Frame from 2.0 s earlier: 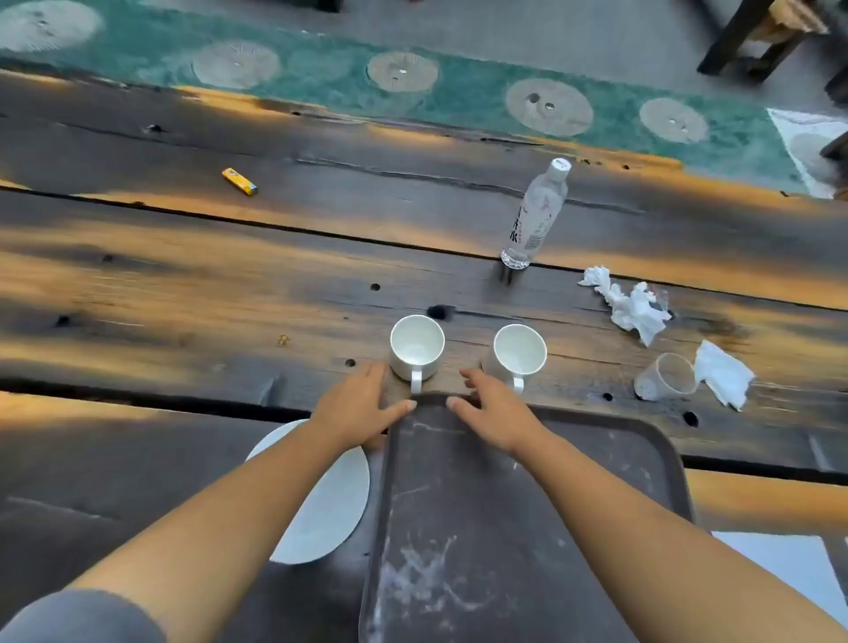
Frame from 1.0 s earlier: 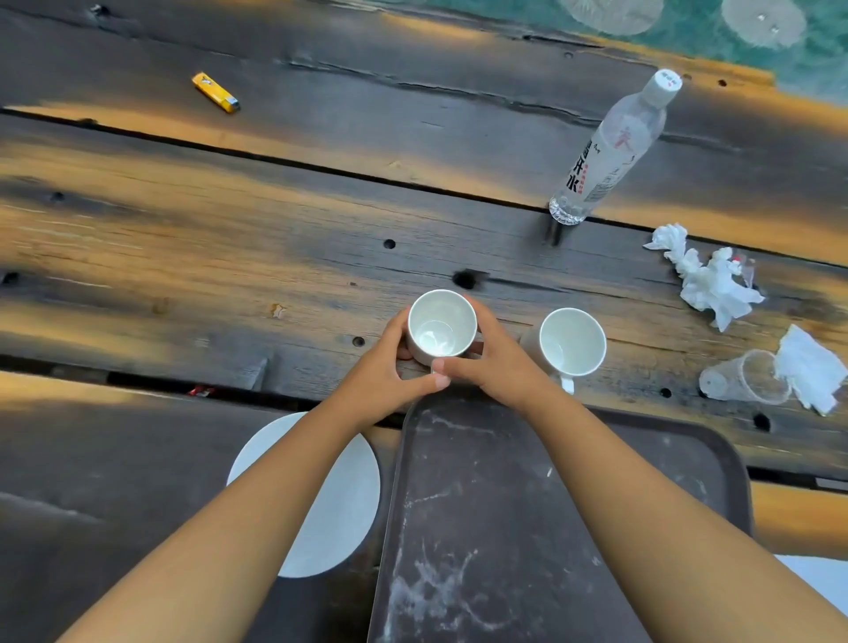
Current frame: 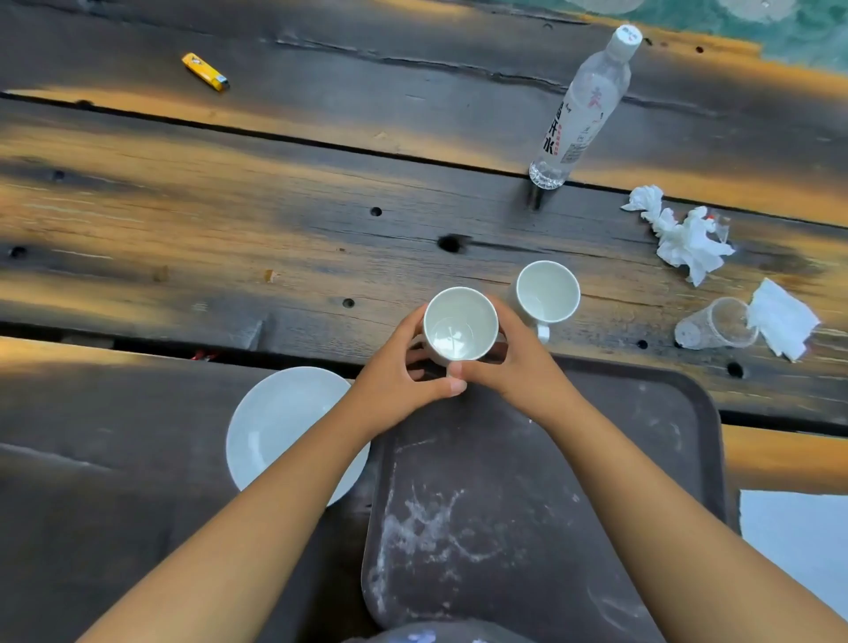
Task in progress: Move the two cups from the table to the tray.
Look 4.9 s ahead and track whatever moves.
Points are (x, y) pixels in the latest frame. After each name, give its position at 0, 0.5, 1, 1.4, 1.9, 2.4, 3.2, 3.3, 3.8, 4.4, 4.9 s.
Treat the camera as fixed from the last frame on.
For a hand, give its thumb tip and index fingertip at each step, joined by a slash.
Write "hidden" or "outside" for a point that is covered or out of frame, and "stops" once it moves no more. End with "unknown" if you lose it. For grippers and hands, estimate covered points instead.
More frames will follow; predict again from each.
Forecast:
white ceramic cup: (460, 326) (489, 378) (496, 407) stops
white ceramic cup: (546, 294) (546, 294) (546, 294) (546, 294) (546, 294) (546, 294) (546, 294) (546, 294) (545, 293) (560, 290) (639, 322)
left hand: (464, 383)/(440, 303) (494, 438)/(466, 352) (503, 465)/(476, 381) (505, 468)/(481, 384) (507, 469)/(481, 383) (506, 469)/(475, 381) (503, 340)/(475, 289) (518, 338)/(486, 279) (551, 342)/(538, 273) (560, 340)/(555, 272) (638, 385)/(632, 295)
right hand: (451, 368)/(463, 302) (478, 422)/(493, 351) (489, 451)/(501, 378) (488, 453)/(503, 383) (489, 453)/(503, 382) (487, 452)/(500, 381) (559, 339)/(579, 300) (556, 330)/(575, 287) (535, 327)/(550, 273) (550, 321)/(564, 272) (624, 360)/(645, 295)

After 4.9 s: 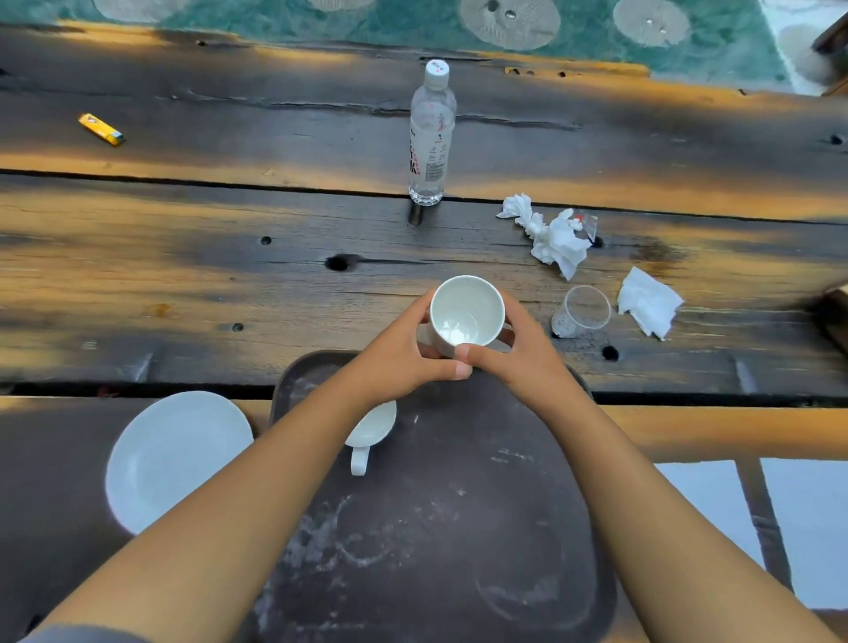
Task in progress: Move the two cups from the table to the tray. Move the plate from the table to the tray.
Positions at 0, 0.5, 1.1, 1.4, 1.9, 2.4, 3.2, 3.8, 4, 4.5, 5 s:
white ceramic cup: (466, 314) (491, 381) (501, 422) stops
left hand: (470, 372)/(461, 290) (498, 444)/(480, 357) (504, 478)/(495, 402) (509, 477)/(496, 399) (511, 470)/(497, 393) (509, 469)/(495, 392) (512, 469)/(488, 390) (474, 507)/(451, 439) (473, 526)/(457, 462) (405, 536)/(398, 486) (227, 549)/(240, 524)
right hand: (458, 350)/(470, 289) (482, 423)/(497, 357) (491, 456)/(504, 396) (496, 456)/(507, 396) (495, 452)/(508, 392) (496, 450)/(506, 391) (498, 449)/(508, 395) (519, 499)/(528, 455) (511, 533)/(516, 489) (454, 551)/(461, 509) (295, 541)/(304, 501)

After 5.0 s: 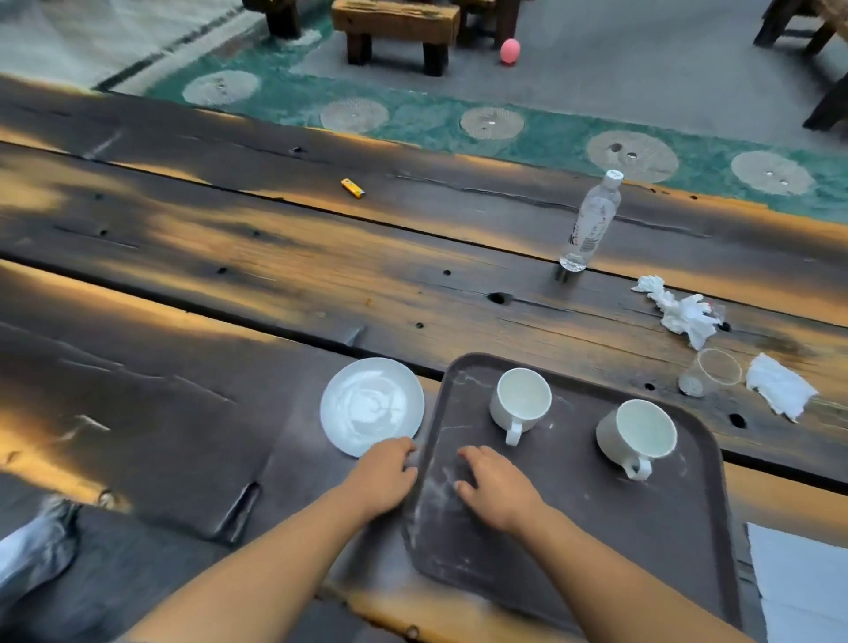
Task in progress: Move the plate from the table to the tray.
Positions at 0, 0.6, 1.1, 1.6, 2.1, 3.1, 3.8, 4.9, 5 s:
white round plate: (372, 406) (375, 408) (376, 410) (371, 408) (395, 441) (489, 519) stops
left hand: (410, 467)/(415, 456) (326, 424)/(327, 417) (329, 420)/(326, 422) (323, 416)/(318, 419) (339, 431)/(339, 436) (436, 492)/(432, 493) (439, 492)/(435, 493) (505, 509)/(506, 498) (548, 524)/(543, 514)
right hand: (458, 479)/(461, 457) (417, 394)/(424, 366) (422, 389)/(422, 380) (417, 388)/(419, 382) (450, 433)/(450, 428) (550, 537)/(552, 534) (549, 533)/(550, 530) (629, 558)/(629, 560) (664, 568)/(665, 570)

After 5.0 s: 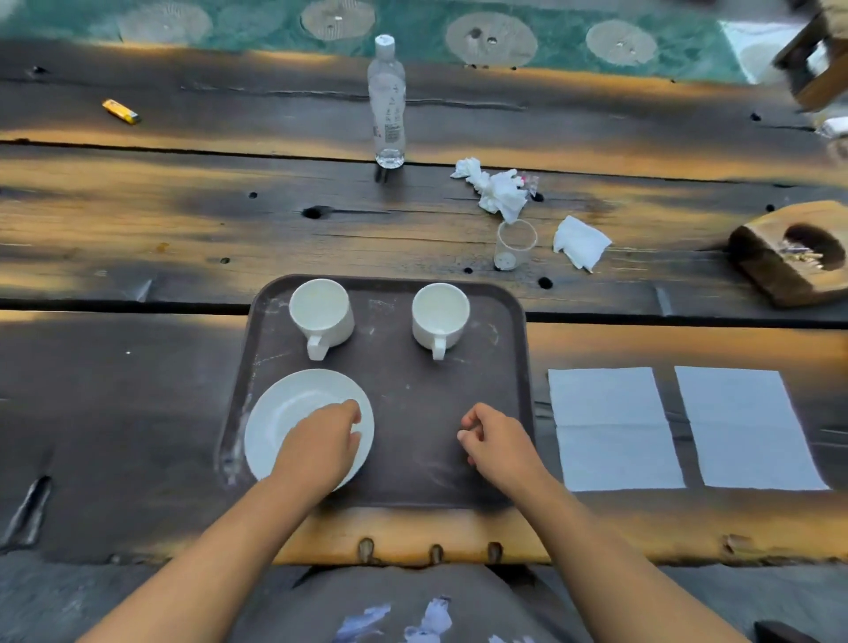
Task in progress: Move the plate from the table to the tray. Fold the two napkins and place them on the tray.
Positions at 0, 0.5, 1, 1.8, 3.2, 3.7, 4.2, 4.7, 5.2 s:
white paper napkin: (613, 426) (613, 426) (609, 427) (604, 427) (611, 414) (580, 437) (502, 450) (470, 447) (452, 439)
left hand: (354, 424)/(353, 416) (537, 434)/(533, 431) (570, 422)/(567, 414) (565, 417)/(567, 421) (556, 404)/(571, 396) (541, 413)/(551, 428) (469, 424)/(472, 416) (425, 434)/(427, 421) (409, 422)/(402, 382)
right hand: (463, 429)/(464, 431) (626, 438)/(619, 432) (665, 427)/(658, 416) (651, 420)/(655, 419) (669, 413)/(681, 417) (632, 409)/(643, 421) (549, 442)/(538, 431) (512, 436)/(509, 426) (500, 428)/(521, 431)

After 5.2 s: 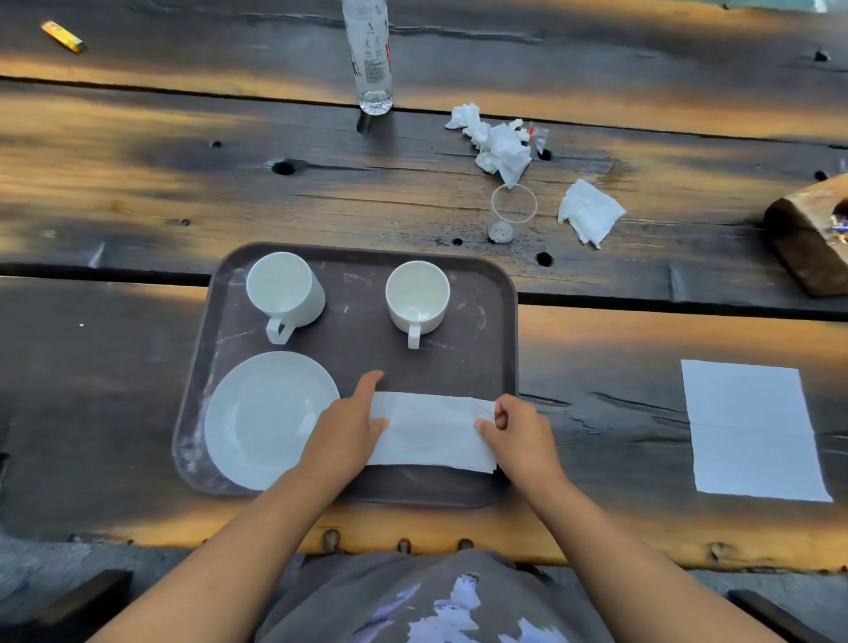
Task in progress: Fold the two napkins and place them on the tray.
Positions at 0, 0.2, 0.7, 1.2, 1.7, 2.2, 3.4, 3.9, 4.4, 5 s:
white paper napkin: (753, 428) (753, 428) (753, 428) (753, 428) (753, 428) (753, 428) (743, 426) (744, 427) (729, 427) (568, 423)
left hand: (383, 412)/(378, 368) (381, 411)/(378, 366) (378, 410)/(376, 368) (377, 411)/(369, 375) (435, 417)/(427, 390) (583, 438)/(576, 420) (704, 420)/(697, 407) (696, 414)/(695, 415) (672, 410)/(676, 414) (517, 390)/(518, 386)
right hand: (482, 422)/(504, 429) (484, 422)/(498, 429) (484, 421)/(494, 427) (483, 417)/(493, 420) (500, 424)/(505, 419) (646, 451)/(653, 445) (788, 436)/(797, 425) (786, 432)/(801, 434) (779, 429)/(790, 434) (620, 403)/(632, 409)

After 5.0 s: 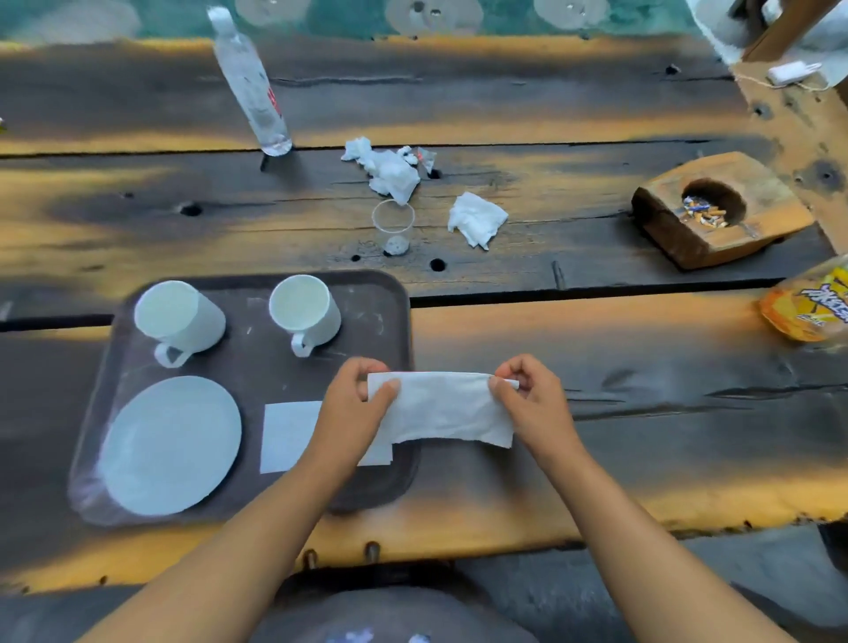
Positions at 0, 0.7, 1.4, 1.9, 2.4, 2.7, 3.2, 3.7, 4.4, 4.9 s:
white paper napkin: (443, 406) (322, 437) (321, 442) (326, 436) stops
left hand: (391, 380)/(389, 375) (277, 427)/(287, 415) (269, 439)/(266, 445) (270, 427)/(250, 443) (271, 427)/(252, 441) (271, 423)/(255, 438) (265, 422)/(254, 433) (255, 424)/(255, 433) (284, 416)/(277, 409) (278, 422)/(274, 402)
right hand: (492, 382)/(499, 385) (372, 422)/(371, 414) (382, 434)/(386, 435) (388, 419)/(389, 425) (391, 413)/(393, 421) (394, 414)/(394, 421) (394, 415)/(394, 424) (393, 415)/(396, 424) (352, 401)/(365, 395) (353, 400)/(363, 388)

